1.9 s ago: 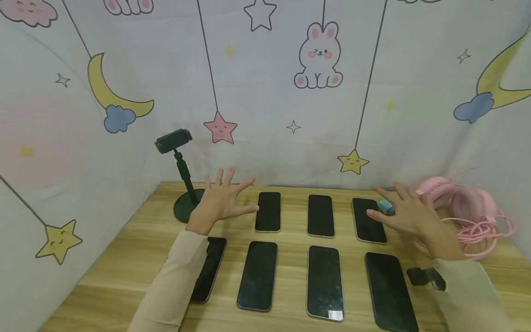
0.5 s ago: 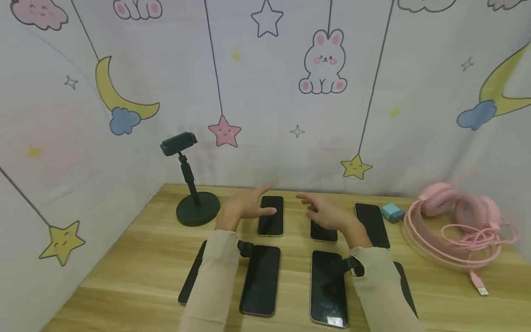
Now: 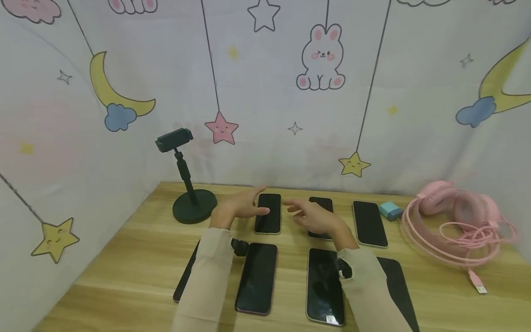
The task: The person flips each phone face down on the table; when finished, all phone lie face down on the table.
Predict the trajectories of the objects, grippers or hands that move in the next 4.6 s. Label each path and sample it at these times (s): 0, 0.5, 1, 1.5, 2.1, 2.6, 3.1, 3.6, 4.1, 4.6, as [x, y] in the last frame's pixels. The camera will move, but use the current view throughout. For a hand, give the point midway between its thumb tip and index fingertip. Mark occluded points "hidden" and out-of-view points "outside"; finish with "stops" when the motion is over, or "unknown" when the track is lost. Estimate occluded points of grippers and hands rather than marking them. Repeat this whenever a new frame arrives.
cream smartphone: [268, 213] [268, 213] [269, 213] [273, 211] [276, 207] [277, 205] [276, 205] [270, 206] [269, 207] [271, 212]
left hand: [263, 198] [267, 204] [271, 210] [276, 209] [280, 205] [279, 201] [276, 199] [269, 197] [262, 202] [261, 215]

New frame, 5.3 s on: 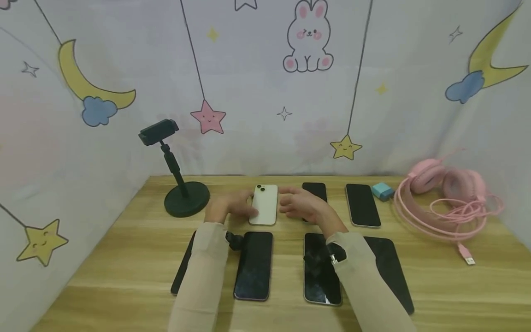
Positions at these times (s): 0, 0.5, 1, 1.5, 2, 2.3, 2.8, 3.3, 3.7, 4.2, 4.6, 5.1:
left hand: [253, 203] [268, 200] [290, 200] [303, 200] [310, 203] [313, 204] [314, 202] [316, 196] [318, 193] [318, 192] [314, 189] [311, 191]
right hand: [275, 195] [291, 191] [309, 195] [318, 197] [321, 199] [322, 198] [322, 197] [326, 188] [323, 187] [319, 188] [315, 190] [315, 195]

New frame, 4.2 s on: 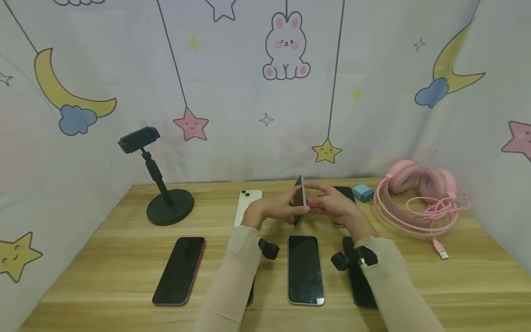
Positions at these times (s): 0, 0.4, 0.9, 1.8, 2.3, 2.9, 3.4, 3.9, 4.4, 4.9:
left hand: [300, 194] [297, 192] [293, 193] [287, 197] [287, 199] [287, 204] [288, 206] [289, 208] [290, 209] [293, 208]
right hand: [302, 191] [298, 193] [298, 198] [299, 199] [302, 199] [305, 199] [304, 202] [304, 203] [306, 203] [313, 199]

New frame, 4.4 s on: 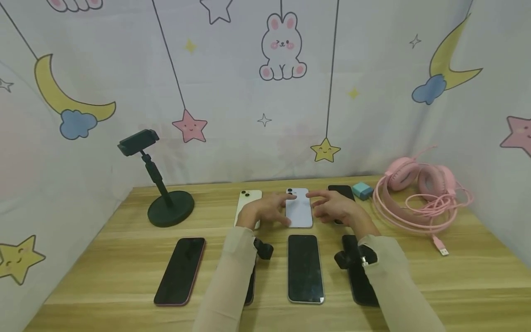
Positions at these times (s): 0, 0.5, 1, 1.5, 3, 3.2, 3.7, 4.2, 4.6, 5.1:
left hand: [289, 208] [293, 208] [306, 208] [324, 208] [330, 213] [330, 213] [332, 214] [335, 214] [337, 204] [337, 195]
right hand: [305, 202] [312, 198] [330, 195] [340, 195] [354, 201] [352, 201] [351, 200] [349, 193] [344, 188] [335, 190]

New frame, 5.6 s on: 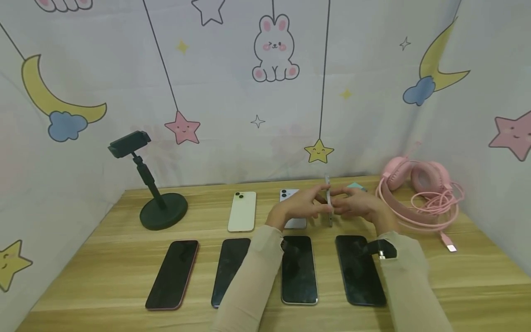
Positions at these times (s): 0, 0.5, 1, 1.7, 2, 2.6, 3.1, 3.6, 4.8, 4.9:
left hand: [326, 195] [319, 195] [317, 202] [325, 213] [322, 219] [319, 205] [308, 189] [274, 192] [203, 217] [196, 220]
right hand: [325, 197] [325, 197] [330, 199] [337, 199] [340, 199] [339, 197] [326, 190] [303, 187] [221, 222] [216, 225]

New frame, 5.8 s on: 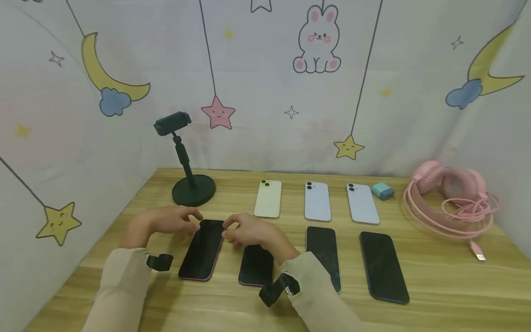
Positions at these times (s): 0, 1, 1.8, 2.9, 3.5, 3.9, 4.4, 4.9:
pink smartphone: [202, 250] [203, 250] [202, 251] [206, 242] [209, 239] [205, 239] [201, 239] [200, 241]
left hand: [198, 224] [200, 230] [203, 231] [219, 216] [220, 211] [215, 212] [205, 214] [202, 218]
right hand: [219, 230] [215, 231] [214, 229] [213, 217] [218, 213] [213, 223] [209, 229] [210, 231]

